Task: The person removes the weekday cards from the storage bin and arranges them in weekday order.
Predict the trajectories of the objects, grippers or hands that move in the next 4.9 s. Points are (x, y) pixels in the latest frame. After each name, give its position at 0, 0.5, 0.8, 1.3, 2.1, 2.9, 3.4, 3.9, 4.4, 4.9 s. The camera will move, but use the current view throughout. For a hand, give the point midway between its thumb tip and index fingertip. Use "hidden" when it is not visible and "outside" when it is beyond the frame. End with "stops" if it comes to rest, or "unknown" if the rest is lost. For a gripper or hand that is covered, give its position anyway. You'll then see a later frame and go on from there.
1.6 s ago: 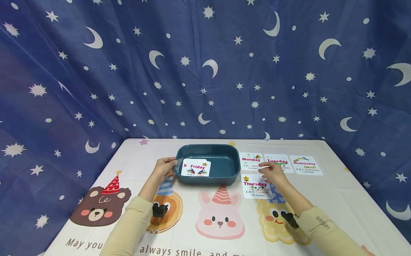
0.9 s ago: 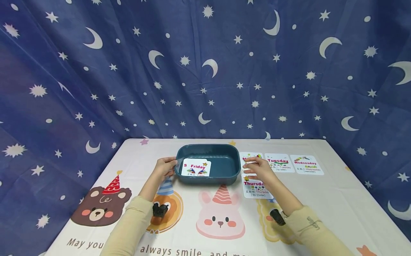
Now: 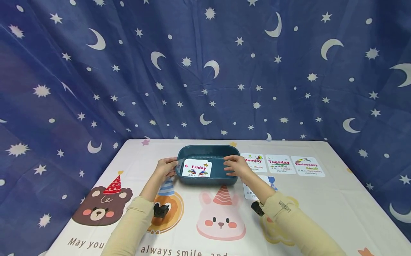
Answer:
white Friday card: (198, 169) (198, 169) (198, 169) (198, 169) (195, 168) (195, 167) (195, 165) (201, 165) (206, 165) (210, 161)
right hand: (224, 160) (218, 162) (217, 162) (211, 163) (207, 163) (205, 164) (207, 162) (211, 162) (217, 161) (221, 155)

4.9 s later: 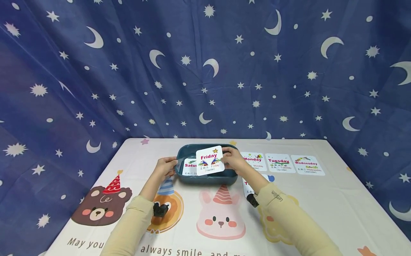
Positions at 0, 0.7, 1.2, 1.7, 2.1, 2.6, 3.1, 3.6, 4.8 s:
white Friday card: (210, 160) (218, 162) (235, 166) (251, 170) (263, 173) (282, 177) (289, 181) (289, 184) (287, 186)
right hand: (220, 154) (231, 155) (248, 159) (264, 163) (276, 166) (293, 171) (299, 175) (300, 178) (295, 182)

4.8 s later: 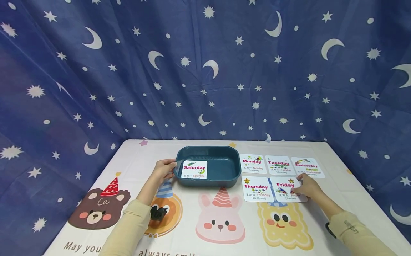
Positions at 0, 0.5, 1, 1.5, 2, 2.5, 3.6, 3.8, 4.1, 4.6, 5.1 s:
right hand: (295, 185) (296, 185) (295, 185) (296, 183) (296, 175) (281, 169) (248, 159) (242, 158) (234, 157) (220, 158) (212, 162)

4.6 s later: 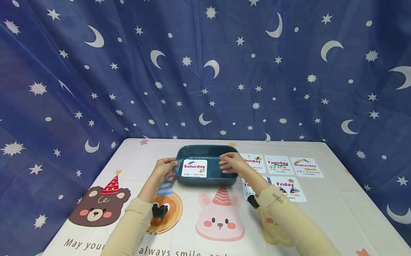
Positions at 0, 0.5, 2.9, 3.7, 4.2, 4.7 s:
white Saturday card: (195, 169) (195, 169) (196, 168) (198, 166) (201, 165) (204, 164)
right hand: (220, 157) (212, 160) (206, 167) (208, 163) (211, 162) (213, 159)

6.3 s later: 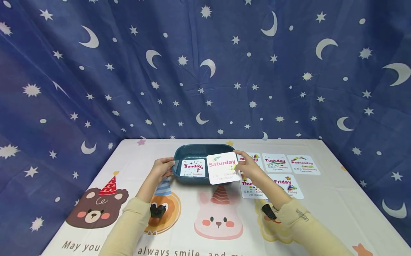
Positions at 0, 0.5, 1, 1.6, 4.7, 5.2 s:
white Saturday card: hidden (238, 172) (253, 178) (269, 180) hidden hidden

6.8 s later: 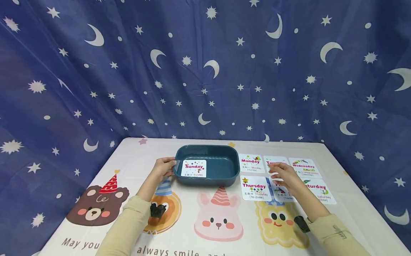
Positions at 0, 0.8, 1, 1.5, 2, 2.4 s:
right hand: (267, 167) (244, 159) (241, 157) (229, 153) (222, 152) (222, 155)

